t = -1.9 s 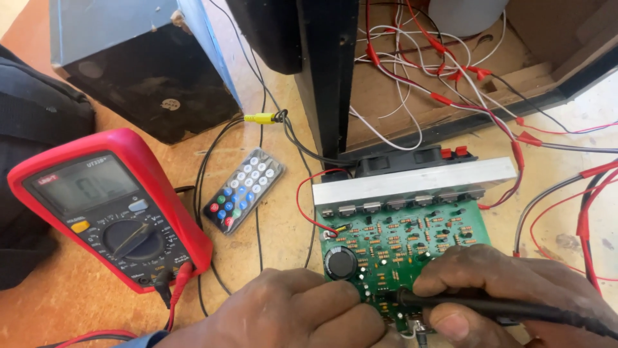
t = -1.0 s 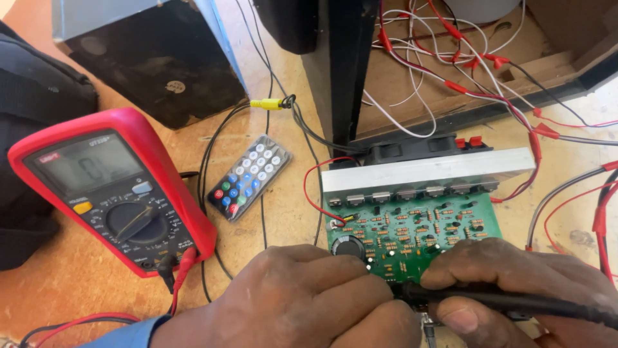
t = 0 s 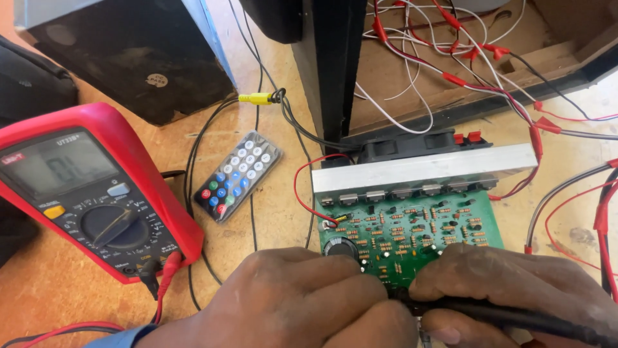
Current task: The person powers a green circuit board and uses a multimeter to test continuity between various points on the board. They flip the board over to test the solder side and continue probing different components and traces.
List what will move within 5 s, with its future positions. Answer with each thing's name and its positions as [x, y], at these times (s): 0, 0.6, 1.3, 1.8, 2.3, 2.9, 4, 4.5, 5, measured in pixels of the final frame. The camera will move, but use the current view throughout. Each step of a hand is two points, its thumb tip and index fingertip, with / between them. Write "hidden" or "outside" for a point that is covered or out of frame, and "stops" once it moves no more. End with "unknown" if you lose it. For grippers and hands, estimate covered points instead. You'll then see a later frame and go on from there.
black multimeter probe: [488, 311] [481, 307] [485, 305] [500, 297] [489, 279] [504, 299] [493, 285] stops
left hand: [400, 318]/[366, 331] [384, 313]/[369, 331] [405, 323]/[366, 342] outside/[407, 332] outside/[408, 325] [406, 338]/[375, 333] outside/[377, 338] outside/[382, 344] outside/[384, 346]
right hand: [421, 322]/[412, 303] [428, 314]/[419, 291] [423, 316]/[410, 292] [453, 298]/[456, 290] [417, 293]/[393, 271] [435, 310]/[413, 281] [453, 299]/[423, 272] stops

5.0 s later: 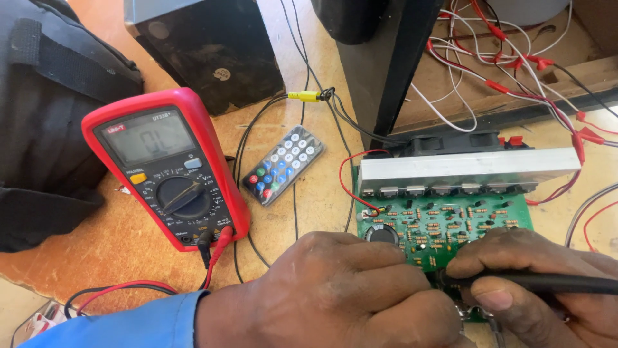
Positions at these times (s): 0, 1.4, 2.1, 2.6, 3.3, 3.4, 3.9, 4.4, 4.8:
red multimeter probe: hidden [445, 345] outside [18, 187] [47, 177] [23, 185] outside [431, 302] [386, 273]
black multimeter probe: [529, 282] [524, 270] [543, 260] [539, 233] [598, 249] [595, 252] outside outside [611, 268]
left hand: [441, 323]/[425, 323] [443, 345]/[446, 323] outside/[455, 332] [115, 185]/[18, 141] [169, 174]/[57, 136] [149, 174]/[24, 142] outside/[491, 316] [484, 333]/[462, 279] [442, 297]/[430, 267]
right hand: [488, 293]/[457, 267] [479, 277]/[455, 263] [525, 263]/[485, 243] [567, 260]/[510, 212] [581, 240]/[527, 217] [576, 239]/[524, 217] [581, 247]/[529, 232] [566, 256]/[518, 243] [565, 248]/[516, 236]

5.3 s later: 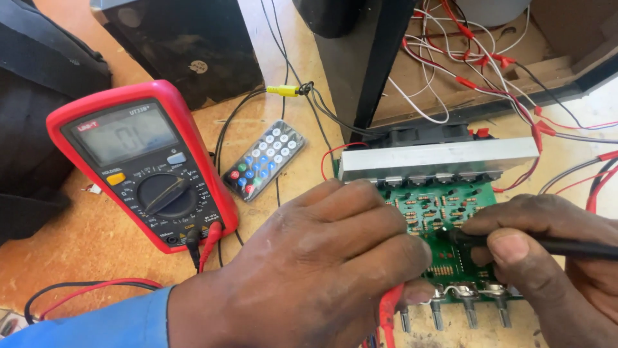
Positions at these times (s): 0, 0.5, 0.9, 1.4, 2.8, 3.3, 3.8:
red multimeter probe: [392, 298] [385, 303] [383, 296] [385, 298] hidden hidden [400, 276]
black multimeter probe: [541, 246] [532, 245] [531, 239] [533, 240] [507, 289] [518, 295] [512, 229]
left hand: [437, 285]/[413, 265] [434, 278]/[423, 263] stops
right hand: [497, 231]/[468, 226] [492, 234]/[458, 234] [497, 226]/[465, 226] [494, 228]/[464, 229] [536, 267]/[501, 278] [547, 285]/[506, 275] [535, 234]/[513, 242]

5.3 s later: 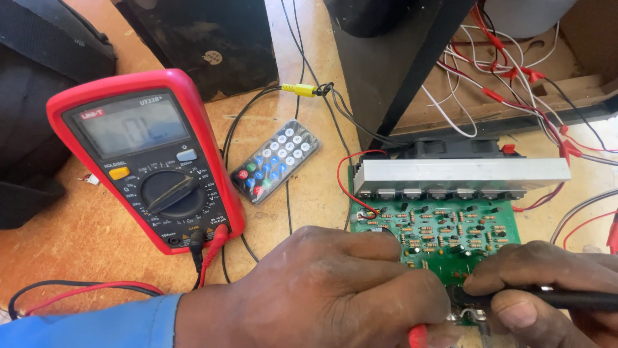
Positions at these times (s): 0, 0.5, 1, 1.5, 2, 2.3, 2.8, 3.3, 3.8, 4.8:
green circuit board with heatsink: [436, 239] [436, 239] [436, 239] [436, 239] [446, 239] [452, 242] [469, 226] [557, 297] outside [517, 330]
red multimeter probe: [417, 336] [419, 336] [410, 304] [424, 274] [347, 339] [342, 344] [289, 241] [361, 212] [423, 311] [365, 226]
black multimeter probe: [546, 299] [544, 296] [521, 233] [524, 252] [448, 273] [449, 277] [575, 239] outside outside outside
left hand: [432, 333]/[425, 311] [433, 331]/[426, 314] [412, 329]/[426, 324] [410, 347]/[432, 306] outside/[423, 284] outside/[425, 285] unknown
right hand: [503, 297]/[469, 285] [503, 294]/[469, 290] [576, 281]/[519, 231] [521, 329]/[477, 272] outside/[421, 288] [441, 325]/[427, 296] [545, 344]/[525, 266] [590, 281]/[559, 161] outside/[528, 146] [598, 335]/[568, 310]

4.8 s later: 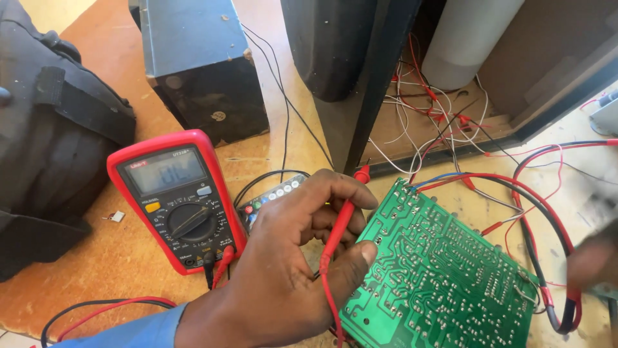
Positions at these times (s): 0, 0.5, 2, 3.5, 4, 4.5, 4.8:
green circuit board with heatsink: [439, 276] [422, 272] [426, 218] [441, 208] stops
red multimeter probe: [341, 222] [334, 221] [287, 248] [342, 209] [367, 206] stops
black multimeter probe: [524, 235] [503, 234] [481, 160] [433, 311] [467, 230] [460, 253] [447, 251]
left hand: [373, 250]/[371, 210] [359, 245]/[363, 209] [305, 267]/[337, 196] [372, 219]/[371, 178] [387, 200]/[361, 229] [371, 201]/[362, 230] [371, 201]/[368, 223]
right hand: [561, 325]/[536, 306] [453, 318]/[464, 231] [456, 316]/[447, 179] [500, 344]/[482, 327] [461, 262]/[479, 230] [471, 301]/[476, 243] [461, 295]/[466, 243]

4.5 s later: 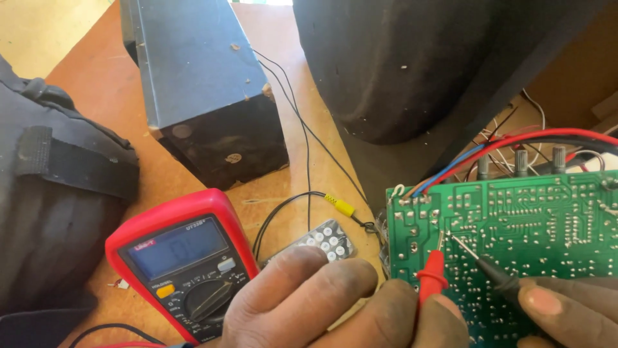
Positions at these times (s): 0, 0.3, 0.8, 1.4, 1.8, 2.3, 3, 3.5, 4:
red multimeter probe: [431, 288] [426, 284] [422, 279] [424, 285] [423, 285] [427, 286] [432, 288] stops
black multimeter probe: [510, 288] [496, 288] [492, 278] [490, 282] [488, 282] [487, 282] [524, 295] [521, 283] [519, 281]
left hand: [431, 277]/[425, 320] [430, 274]/[429, 308] [436, 261]/[427, 306] [427, 285]/[435, 308] [437, 283]/[434, 317] [439, 283]/[416, 323] [445, 278]/[419, 326] [445, 279]/[420, 324] [448, 279]/[428, 325]
right hand: [528, 345]/[532, 280] [517, 340]/[522, 283] [509, 341]/[514, 278] [506, 345]/[507, 290] [504, 341]/[505, 289] [499, 345]/[500, 288] [520, 340]/[539, 284] [530, 337]/[546, 282] [529, 336]/[542, 279]

